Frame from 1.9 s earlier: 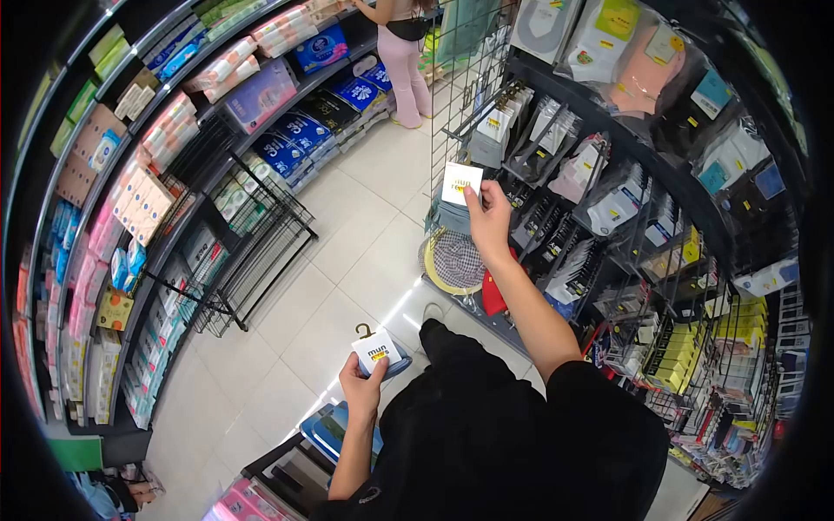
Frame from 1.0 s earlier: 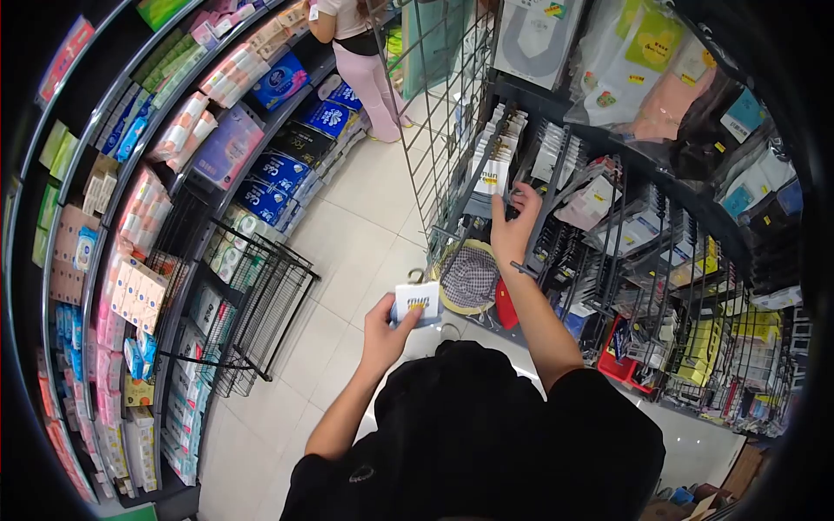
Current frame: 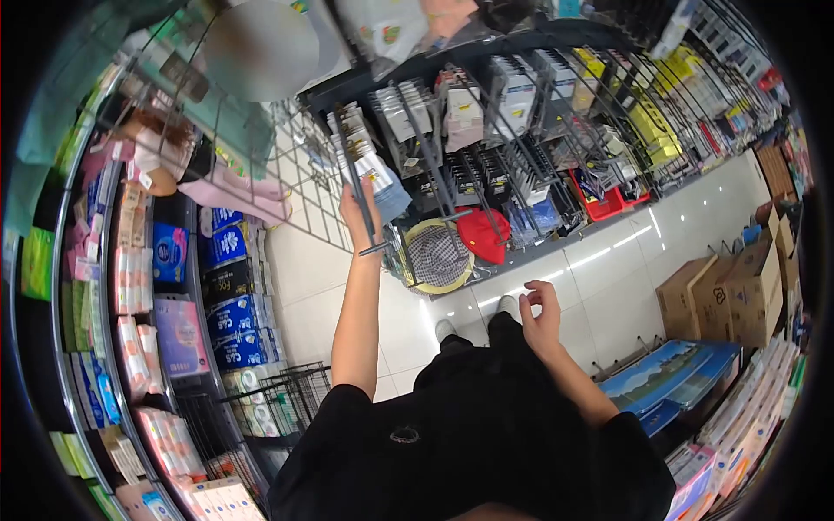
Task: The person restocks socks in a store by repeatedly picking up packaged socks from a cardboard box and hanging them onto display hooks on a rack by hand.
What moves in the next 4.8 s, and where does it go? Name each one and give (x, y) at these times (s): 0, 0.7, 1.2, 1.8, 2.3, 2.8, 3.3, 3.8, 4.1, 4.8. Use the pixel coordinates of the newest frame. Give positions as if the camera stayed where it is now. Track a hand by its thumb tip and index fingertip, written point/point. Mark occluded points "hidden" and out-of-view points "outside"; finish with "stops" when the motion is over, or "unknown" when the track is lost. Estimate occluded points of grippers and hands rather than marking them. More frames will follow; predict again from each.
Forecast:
black red-striped sock pack with blue label: hidden hidden hidden hidden hidden (776, 257) (760, 262) (758, 262) (761, 260) (797, 242)
left hand: (365, 177)/(368, 186) (598, 254)/(586, 230) (731, 247)/(730, 263) (763, 221)/(760, 224) (781, 217)/(779, 218) (777, 248)/(776, 248) (762, 262)/(763, 262) (760, 264)/(760, 264) (763, 261)/(763, 261) (797, 237)/(798, 238)
right hand: (521, 299)/(527, 287) (665, 313)/(665, 308) (723, 275)/(734, 254) (756, 256)/(756, 256) (782, 255)/(783, 256) (780, 255)/(781, 258) (777, 257)/(777, 261) (777, 257)/(777, 261) (777, 257)/(777, 261) (781, 253)/(783, 258)

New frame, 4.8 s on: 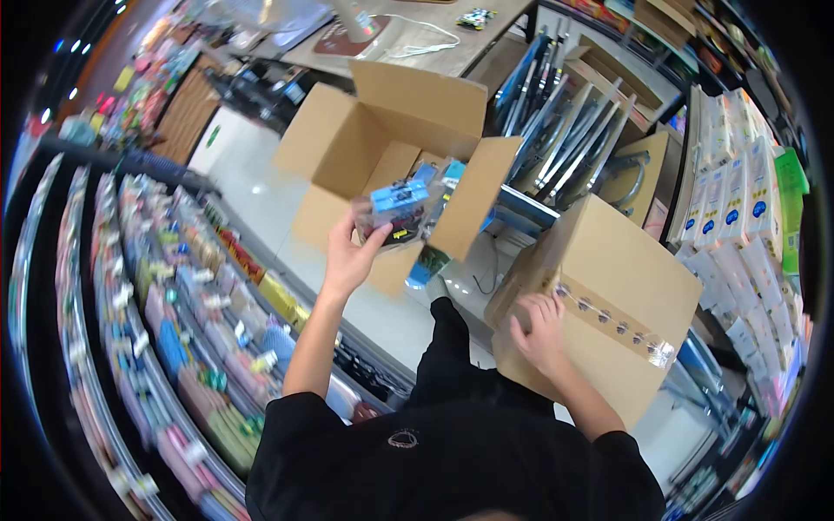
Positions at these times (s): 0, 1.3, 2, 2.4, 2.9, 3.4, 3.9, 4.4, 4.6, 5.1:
black red-striped sock pack with blue label: (401, 212) outside outside hidden hidden hidden outside outside outside hidden
left hand: (387, 227)/(380, 210) outside outside unknown
right hand: (516, 319)/(523, 303) outside outside unknown

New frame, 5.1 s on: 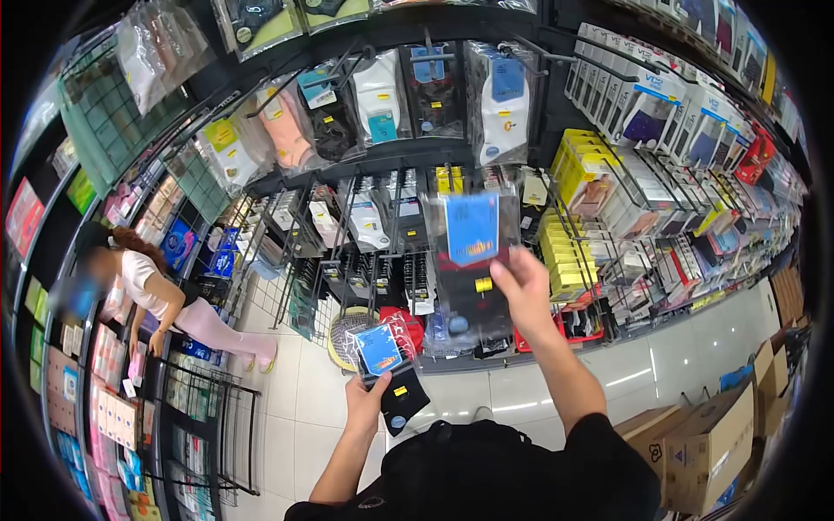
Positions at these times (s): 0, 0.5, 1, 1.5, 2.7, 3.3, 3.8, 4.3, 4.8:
black red-striped sock pack with blue label: (473, 267) (440, 165) (432, 112) (436, 93) (436, 93) hidden hidden hidden hidden
black sock pack with blue label: (391, 376) (358, 384) (352, 386) (376, 331) (436, 150) (438, 97) (415, 79) hidden hidden
left hand: (388, 374)/(387, 368) (357, 380)/(355, 374) (348, 384)/(346, 378) (364, 330)/(364, 317) (426, 131)/(420, 131) (432, 85)/(418, 93) (434, 106)/(404, 98) (685, 331)/(691, 310) (672, 358)/(671, 348)
right hand: (489, 266)/(497, 268) (460, 159)/(464, 165) (442, 104)/(449, 113) (441, 200)/(451, 171) (551, 354)/(556, 344) (533, 344)/(537, 337) (571, 358)/(572, 355) (677, 388)/(675, 388) (722, 395)/(722, 396)

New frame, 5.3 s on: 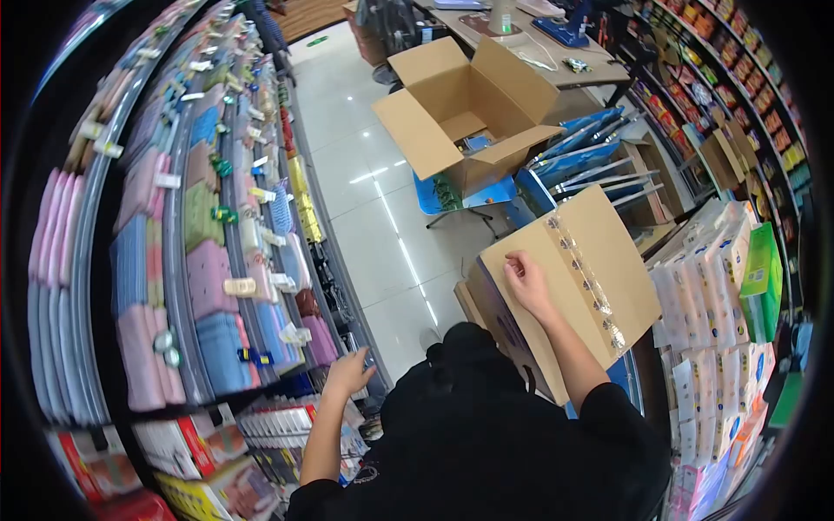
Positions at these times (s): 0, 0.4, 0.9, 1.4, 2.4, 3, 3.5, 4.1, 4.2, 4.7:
black white-striped sock pack with blue label: (474, 143) (474, 143) (474, 143) (467, 149) (397, 147) (353, 378) outside outside outside hidden
left hand: (374, 369)/(365, 349) (404, 205)/(406, 191) (458, 133)/(454, 132) (457, 149)/(452, 141) (377, 175)/(371, 162) (351, 416)/(333, 408) outside outside outside unknown
right hand: (507, 266)/(509, 257) (497, 215)/(501, 206) (496, 210)/(501, 200) (500, 208)/(504, 198) (485, 209)/(489, 201) (463, 231)/(465, 223) outside outside outside outside

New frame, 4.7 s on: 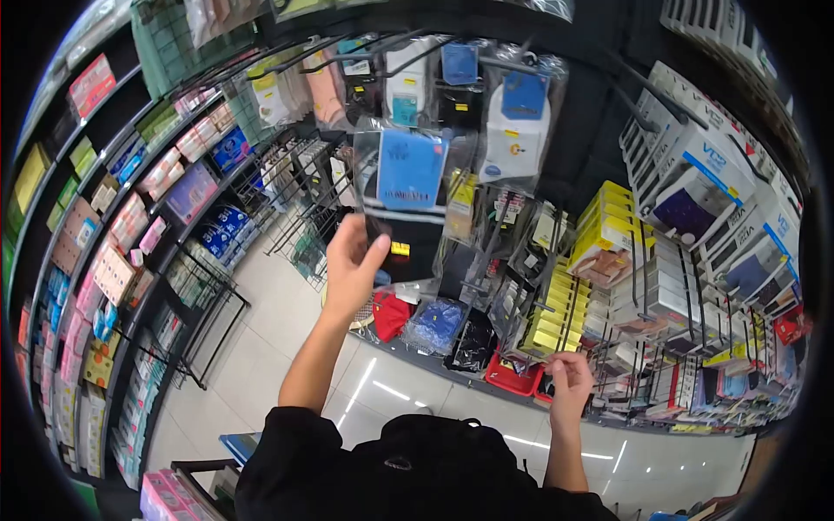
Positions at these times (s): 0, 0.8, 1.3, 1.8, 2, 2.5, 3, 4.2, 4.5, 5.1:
black white-striped sock pack with blue label: (407, 206) (398, 159) (453, 90) hidden hidden hidden hidden hidden hidden hidden
left hand: (388, 240)/(382, 226) (383, 177)/(374, 166) (442, 110)/(420, 102) (597, 413)/(608, 373) outside/(661, 491) (675, 507)/(671, 504) (724, 475)/(717, 481) outside outside unknown
right hand: (557, 361)/(556, 358) (528, 378)/(529, 374) (538, 392)/(540, 389) (600, 453)/(600, 445) (642, 487)/(635, 464) outside/(690, 515) outside outside outside unknown

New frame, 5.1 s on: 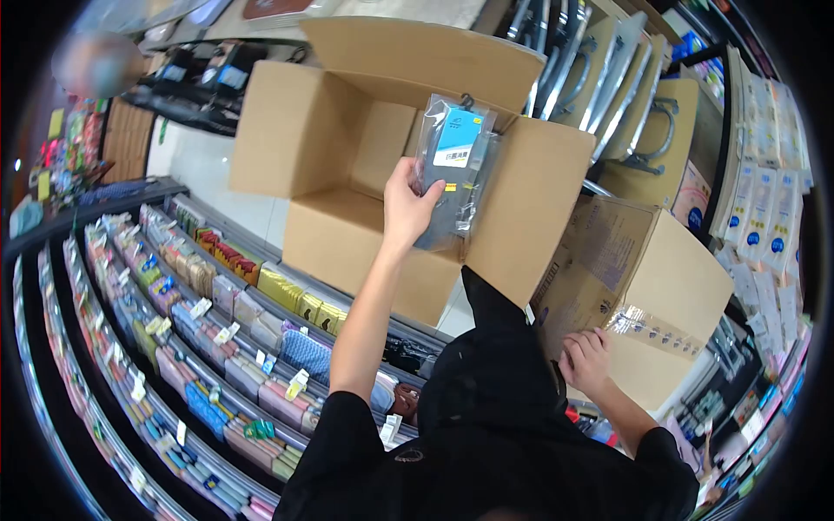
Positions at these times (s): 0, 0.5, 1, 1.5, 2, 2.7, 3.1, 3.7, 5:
bunch of gray sock packs with teal labels: (450, 172) (391, 479) outside (575, 512) (619, 516) (655, 507) outside outside (664, 517)
left hand: (440, 183)/(429, 171) (401, 489)/(369, 471) outside (583, 513)/(572, 515) (626, 508)/(616, 512) (663, 497)/(656, 501) (658, 519)/(654, 520) outside (668, 518)/(667, 518)
right hand: (568, 351)/(568, 343) (561, 369)/(563, 363) (563, 361)/(564, 354) (558, 466)/(552, 465) outside (646, 517)/(644, 519) outside outside (666, 510)/(663, 512)

